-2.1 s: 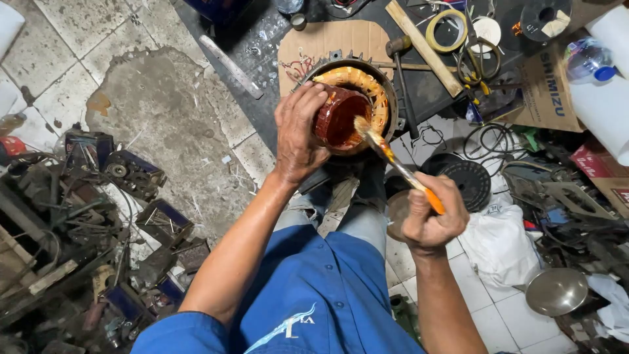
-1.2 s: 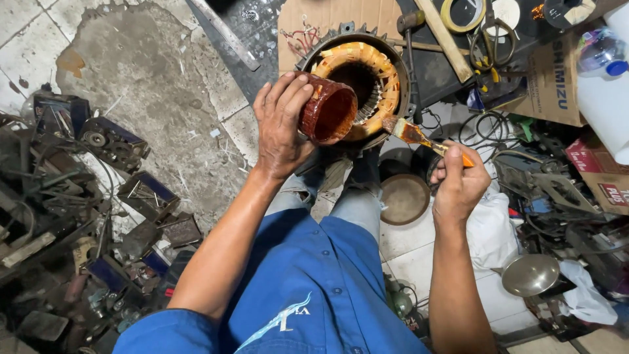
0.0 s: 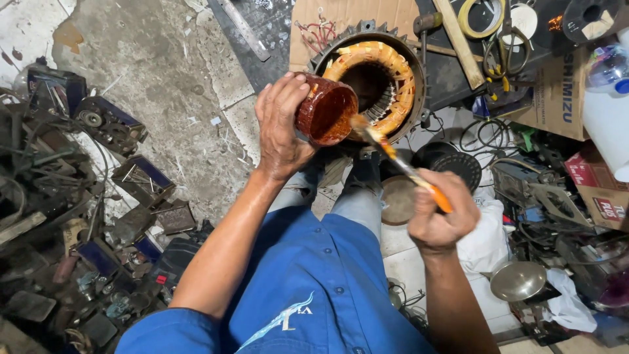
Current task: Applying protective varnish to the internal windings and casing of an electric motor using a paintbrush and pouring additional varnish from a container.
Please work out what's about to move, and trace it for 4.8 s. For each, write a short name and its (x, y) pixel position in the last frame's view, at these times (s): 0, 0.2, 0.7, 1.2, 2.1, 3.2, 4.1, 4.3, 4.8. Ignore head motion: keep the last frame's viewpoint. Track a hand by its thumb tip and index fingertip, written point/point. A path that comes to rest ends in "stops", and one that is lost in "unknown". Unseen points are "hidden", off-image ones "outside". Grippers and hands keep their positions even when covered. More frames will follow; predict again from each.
red-brown varnish container: (324, 110) (341, 122) (319, 108) (292, 110) (253, 123) (284, 113) (317, 106) (327, 103) (311, 111)
orange-handled paintbrush: (398, 163) (356, 154) (415, 110) (436, 105) (367, 95) (363, 97) (351, 115) (345, 123) (410, 75)
left hand: (340, 126)/(308, 85) (347, 139)/(332, 102) (324, 118)/(303, 85) (293, 148)/(273, 93) (275, 136)/(231, 110) (307, 130)/(260, 98) (341, 122)/(290, 92) (348, 128)/(307, 94) (337, 127)/(282, 100)
right hand: (415, 190)/(419, 177) (343, 150)/(349, 138) (460, 120)/(440, 115) (454, 119)/(458, 109) (339, 112)/(344, 112) (363, 93)/(364, 87) (354, 132)/(349, 115) (337, 125)/(333, 111) (450, 61)/(437, 66)

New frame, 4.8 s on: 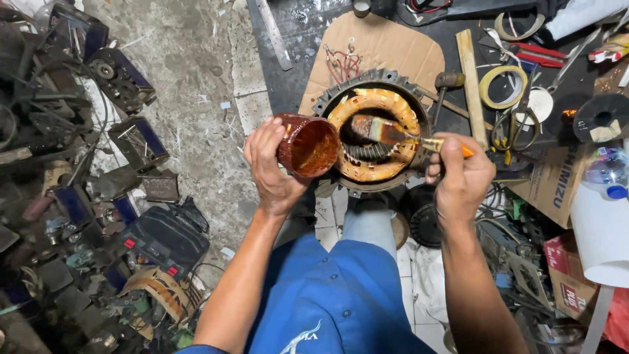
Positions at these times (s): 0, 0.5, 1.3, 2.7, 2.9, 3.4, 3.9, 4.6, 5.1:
red-brown varnish container: (308, 147) (299, 147) (295, 144) (279, 145) (285, 142) (317, 143) (311, 144) (300, 139) (310, 140)
orange-handled paintbrush: (411, 139) (409, 142) (375, 145) (372, 140) (394, 138) (349, 154) (404, 171) (392, 147) (400, 173)
left hand: (329, 168)/(283, 129) (319, 161)/(271, 134) (318, 153)/(266, 130) (301, 157)/(252, 134) (303, 151)/(258, 130) (336, 157)/(295, 130) (334, 163)/(285, 129) (323, 153)/(274, 120) (333, 160)/(285, 126)
right hand: (450, 139)/(438, 138) (439, 146)/(435, 141) (384, 144)/(384, 142) (380, 138)/(376, 134) (404, 135)/(402, 130) (347, 168)/(348, 152) (448, 169)/(431, 165) (402, 142)/(394, 141) (415, 176)/(405, 175)

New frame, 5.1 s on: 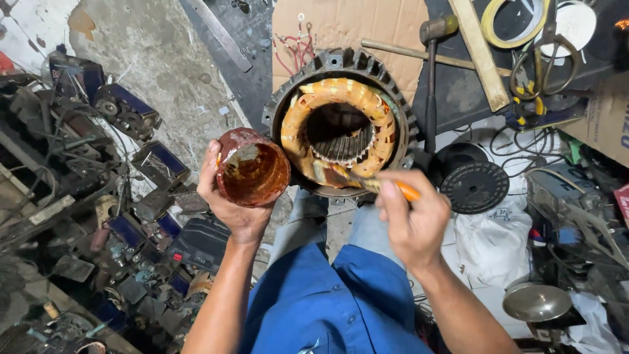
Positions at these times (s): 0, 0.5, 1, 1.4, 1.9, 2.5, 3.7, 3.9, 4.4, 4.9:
red-brown varnish container: (251, 168) (262, 188) (241, 188) (232, 186) (239, 181) (257, 188) (259, 206) (260, 202) (251, 198) (245, 197)
orange-handled paintbrush: (366, 182) (277, 210) (325, 201) (342, 154) (347, 149) (299, 230) (339, 166) (353, 155) (349, 158) (299, 241)
left hand: (285, 183)/(216, 161) (286, 222)/(237, 189) (268, 194)/(212, 184) (263, 199)/(200, 179) (270, 189)/(207, 174) (289, 203)/(225, 177) (283, 219)/(230, 195) (285, 215)/(230, 191) (278, 213)/(219, 188) (272, 208)/(214, 185)
right hand: (384, 183)/(374, 182) (275, 228)/(270, 209) (369, 209)/(354, 200) (361, 157)/(355, 153) (369, 156)/(360, 150) (317, 255)/(319, 242) (349, 177)/(347, 168) (361, 166)/(361, 153) (337, 176)/(343, 167) (312, 270)/(318, 257)

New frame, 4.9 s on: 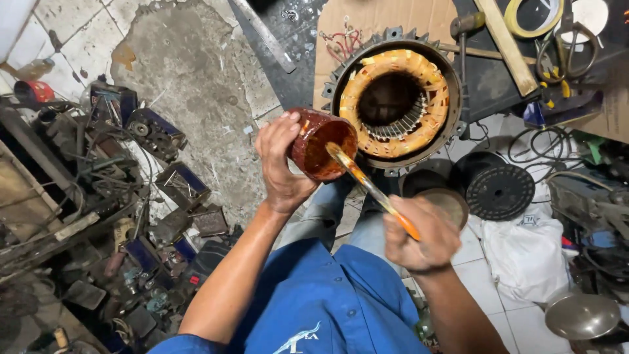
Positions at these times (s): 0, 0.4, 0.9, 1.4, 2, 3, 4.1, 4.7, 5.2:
red-brown varnish container: (321, 145) (324, 144) (287, 129) (268, 132) (256, 122) (272, 114) (288, 128) (283, 119) (288, 112)
orange-handled paintbrush: (371, 189) (361, 156) (459, 130) (470, 125) (503, 125) (402, 150) (304, 142) (426, 74) (461, 92)
left hand: (343, 161)/(298, 128) (331, 154)/(318, 134) (309, 142)/(263, 118) (284, 140)/(243, 126) (273, 129)/(232, 113) (292, 122)/(245, 104) (290, 165)/(282, 123) (301, 128)/(258, 110) (312, 128)/(264, 102)
right hand: (387, 215)/(391, 204) (361, 150)/(352, 151) (485, 129)/(486, 129) (501, 129)/(504, 122) (537, 125)/(543, 118) (419, 151)/(419, 147) (298, 140)/(297, 132) (444, 72)/(450, 69) (471, 106)/(481, 95)

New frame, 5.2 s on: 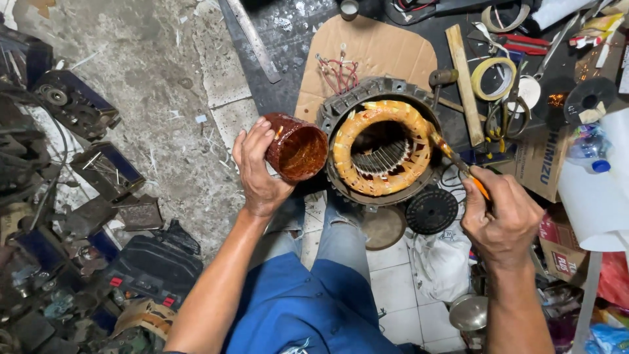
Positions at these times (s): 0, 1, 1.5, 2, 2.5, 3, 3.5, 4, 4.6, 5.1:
red-brown varnish container: (294, 148) (307, 151) (317, 157) (293, 149) (286, 62) (294, 26) (286, 26) (293, 39) stops
orange-handled paintbrush: (459, 163) (468, 194) (385, 204) (416, 168) (483, 160) (465, 173) (490, 164) (517, 83) (417, 52) (391, 80)
finned grey electric motor stator: (380, 144) (380, 144) (380, 144) (380, 144) (380, 144) (380, 144) (380, 144) (384, 149) (384, 145) (361, 159)
left hand: (315, 167)/(270, 134) (328, 163)/(284, 137) (336, 173)/(294, 143) (308, 160)/(268, 136) (307, 76)/(262, 49) (318, 41)/(274, 7) (307, 55)/(252, 19) (322, 145)/(314, 126) (334, 141)/(319, 122) (301, 162)/(295, 136)
right hand: (466, 178)/(475, 170) (481, 204)/(482, 196) (399, 234)/(407, 220) (453, 179)/(441, 171) (503, 192)/(496, 184) (481, 204)/(479, 196) (477, 193)/(473, 179) (507, 115)/(498, 116) (435, 75)/(427, 83) (403, 101)/(402, 108)

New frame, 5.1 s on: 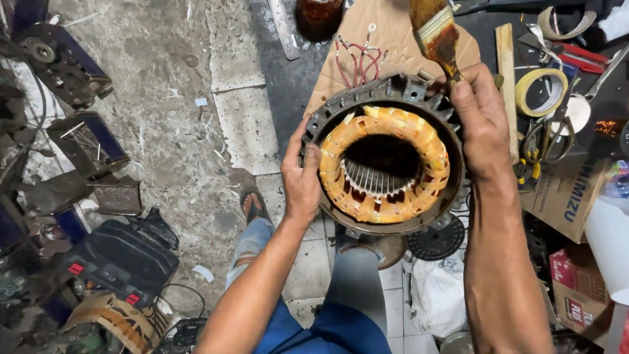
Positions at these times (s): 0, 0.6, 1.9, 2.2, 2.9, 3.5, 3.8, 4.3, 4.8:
orange-handled paintbrush: (444, 53) (350, 77) (181, 130) (186, 119) (192, 120) (440, 145) (417, 170) (365, 174) (385, 172)
finned grey electric motor stator: (382, 157) (336, 170) (287, 169) (284, 165) (296, 153) (275, 168) (281, 168) (284, 173) (279, 175)
left hand: (311, 146)/(306, 117) (356, 260)/(341, 242) (233, 236)/(233, 235) (225, 223)/(232, 231) (235, 214)/(210, 202) (225, 212)/(196, 210) (227, 211)/(199, 211) (226, 205)/(201, 206) (216, 206)/(191, 207)
right hand: (457, 82)/(451, 93) (377, 107)/(383, 120) (201, 151)/(212, 152) (219, 144)/(217, 146) (219, 143)/(219, 149) (453, 162)/(450, 160) (427, 186)/(429, 179) (360, 177)/(361, 167) (394, 178)/(390, 170)

